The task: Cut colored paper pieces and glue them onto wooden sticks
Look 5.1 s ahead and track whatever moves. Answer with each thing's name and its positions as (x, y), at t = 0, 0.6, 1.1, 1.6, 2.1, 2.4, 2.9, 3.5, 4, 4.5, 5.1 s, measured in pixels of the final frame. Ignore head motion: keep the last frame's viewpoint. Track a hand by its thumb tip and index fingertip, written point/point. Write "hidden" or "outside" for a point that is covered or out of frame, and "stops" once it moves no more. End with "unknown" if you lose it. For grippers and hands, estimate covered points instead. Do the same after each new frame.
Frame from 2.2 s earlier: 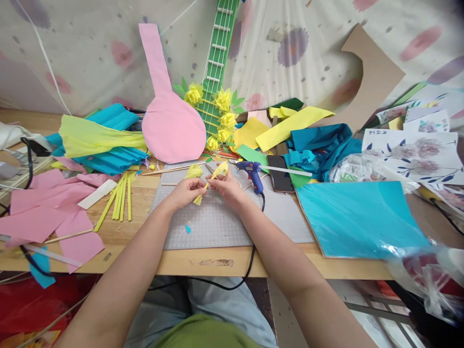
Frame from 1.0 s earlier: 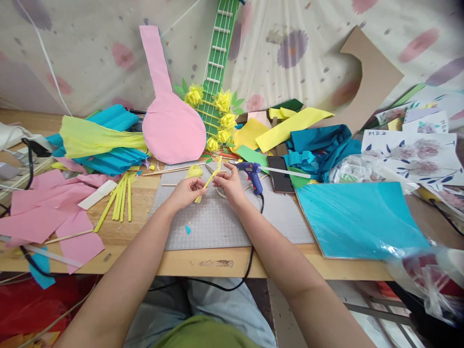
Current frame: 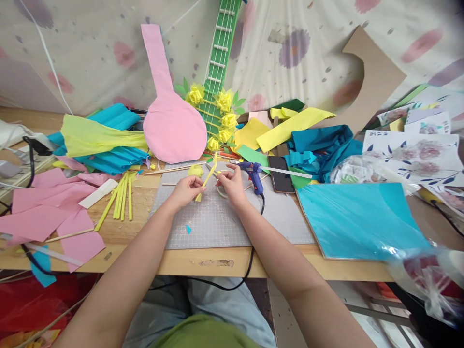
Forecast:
yellow paper strip on a wooden stick: (208, 178) (209, 179) (207, 179) (204, 179) (201, 176) (197, 178) (197, 175) stops
left hand: (210, 190)/(204, 186) (208, 182)/(208, 188) (207, 181)/(210, 184) (208, 182)/(208, 183) (205, 179)/(202, 178) (201, 174)/(200, 176) (200, 173)/(201, 174) (195, 178)/(196, 177) (196, 177)/(196, 175) (199, 177)/(199, 176) (199, 175)/(200, 175)
right hand: (217, 174)/(226, 167) (210, 180)/(216, 169) (208, 180)/(212, 172) (208, 183)/(207, 173) (208, 182)/(209, 176) (207, 184)/(207, 177) (205, 183)/(206, 185) (203, 184)/(203, 186) (204, 183)/(203, 185) (204, 183)/(204, 184) (207, 185)/(210, 182)

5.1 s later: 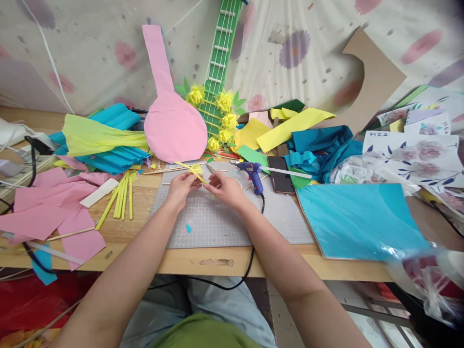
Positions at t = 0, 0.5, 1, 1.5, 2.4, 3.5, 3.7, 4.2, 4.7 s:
yellow paper strip on a wooden stick: (195, 174) (197, 178) (190, 174) (184, 170) (171, 168) (180, 168) (180, 168) (182, 168) (188, 170)
white-handled scissors: (222, 176) (222, 176) (222, 176) (217, 183) (206, 192) (210, 194) (210, 194) (213, 192) (216, 190)
left hand: (199, 174)/(200, 175) (199, 174)/(199, 174) (191, 171)/(190, 172) (185, 169)/(183, 170) (172, 166)/(169, 168) (180, 166)/(177, 168) (180, 166)/(177, 168) (181, 165)/(178, 168) (189, 168)/(187, 170)
right hand: (207, 185)/(210, 182) (250, 183)/(259, 183) (248, 188)/(261, 189) (226, 187)/(226, 180) (215, 200)/(222, 191) (214, 200)/(222, 198) (215, 201)/(223, 198) (216, 200)/(226, 196) (215, 199)/(225, 194)

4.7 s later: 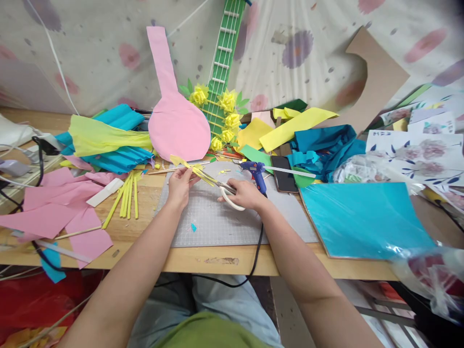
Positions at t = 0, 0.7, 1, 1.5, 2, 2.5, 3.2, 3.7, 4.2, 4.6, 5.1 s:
yellow paper strip on a wooden stick: (193, 169) (193, 170) (193, 170) (197, 171) (198, 172) (203, 175) (203, 174) (203, 178) (208, 173) (207, 174) (201, 176)
left hand: (194, 167)/(191, 170) (194, 167)/(191, 169) (194, 168)/(191, 170) (199, 170)/(197, 171) (200, 170)/(198, 171) (206, 173)/(203, 174) (209, 177)/(207, 177) (205, 173)/(202, 174) (206, 180)/(207, 177) (205, 178)/(207, 177) (206, 176)/(207, 174)

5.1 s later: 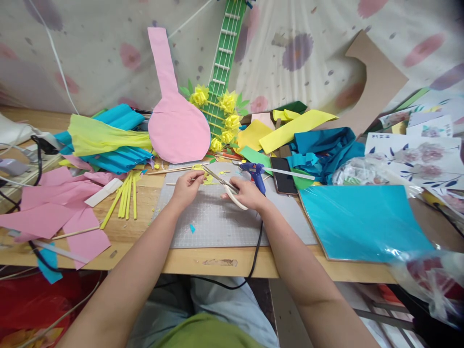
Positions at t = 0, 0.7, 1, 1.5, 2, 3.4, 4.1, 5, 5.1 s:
left hand: (205, 177)/(206, 174) (206, 177)/(209, 177) (209, 179)/(210, 182) (207, 180)/(209, 180) (208, 180)/(209, 178) (206, 180)/(205, 176) (198, 170)/(197, 169) (211, 179)/(211, 179) (211, 179)/(211, 179)
right hand: (223, 195)/(232, 192) (224, 192)/(233, 190) (223, 197)/(232, 192) (227, 191)/(236, 190) (223, 197)/(232, 192) (221, 195)/(231, 191) (223, 182)/(224, 178) (213, 186)/(218, 181) (213, 185)/(218, 180)

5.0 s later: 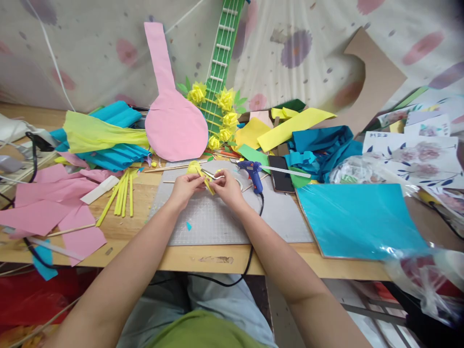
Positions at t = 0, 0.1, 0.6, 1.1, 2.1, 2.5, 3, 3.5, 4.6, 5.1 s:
yellow paper strip on a wooden stick: (204, 180) (204, 180) (200, 177) (199, 178) (198, 178) (198, 178) (202, 182) (206, 187) (207, 189) (210, 190)
blue hot glue gun: (252, 170) (252, 170) (252, 170) (259, 161) (228, 183) (228, 182) (230, 180) (232, 178) (235, 178) (239, 170)
left hand: (208, 177)/(207, 177) (208, 177)/(207, 176) (201, 173)/(199, 173) (200, 174)/(198, 174) (197, 173)/(196, 172) (198, 173)/(197, 172) (202, 177)/(201, 177) (206, 181)/(206, 181) (208, 184)/(207, 183) (212, 186)/(210, 186)
right hand: (210, 184)/(215, 179) (210, 183)/(215, 178) (243, 189)/(254, 194) (250, 168)/(251, 170) (226, 190)/(225, 188) (226, 189)/(224, 186) (226, 187)/(224, 181) (228, 185)/(226, 179) (230, 185)/(229, 182) (235, 176)/(236, 175)

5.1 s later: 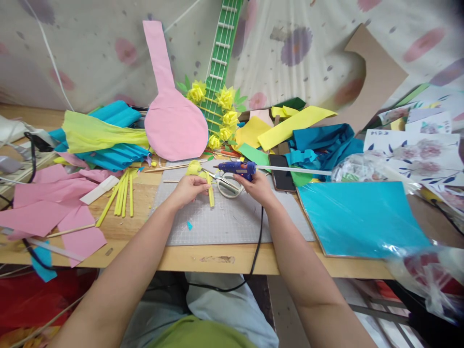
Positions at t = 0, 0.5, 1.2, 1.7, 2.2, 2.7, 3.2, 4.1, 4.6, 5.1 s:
yellow paper strip on a wooden stick: (210, 189) (197, 171) (204, 173) (205, 174) (207, 171) (203, 175) (205, 172) (211, 185) stops
blue hot glue gun: (240, 169) (249, 167) stops
left hand: (212, 186)/(210, 186) (195, 168)/(195, 168) (206, 169)/(204, 171) (206, 168)/(202, 170) (207, 165)/(206, 171) (209, 173)/(196, 168) (215, 178)/(200, 168) (208, 172)/(195, 168) (205, 170)/(194, 169) (198, 169)/(191, 168)
right hand: (235, 175)/(237, 174) (243, 169)/(250, 169) (206, 187)/(213, 171) (210, 185)/(213, 173) (212, 183)/(217, 175) (208, 187)/(212, 181) (210, 185)/(213, 187) (209, 188)/(212, 194) stops

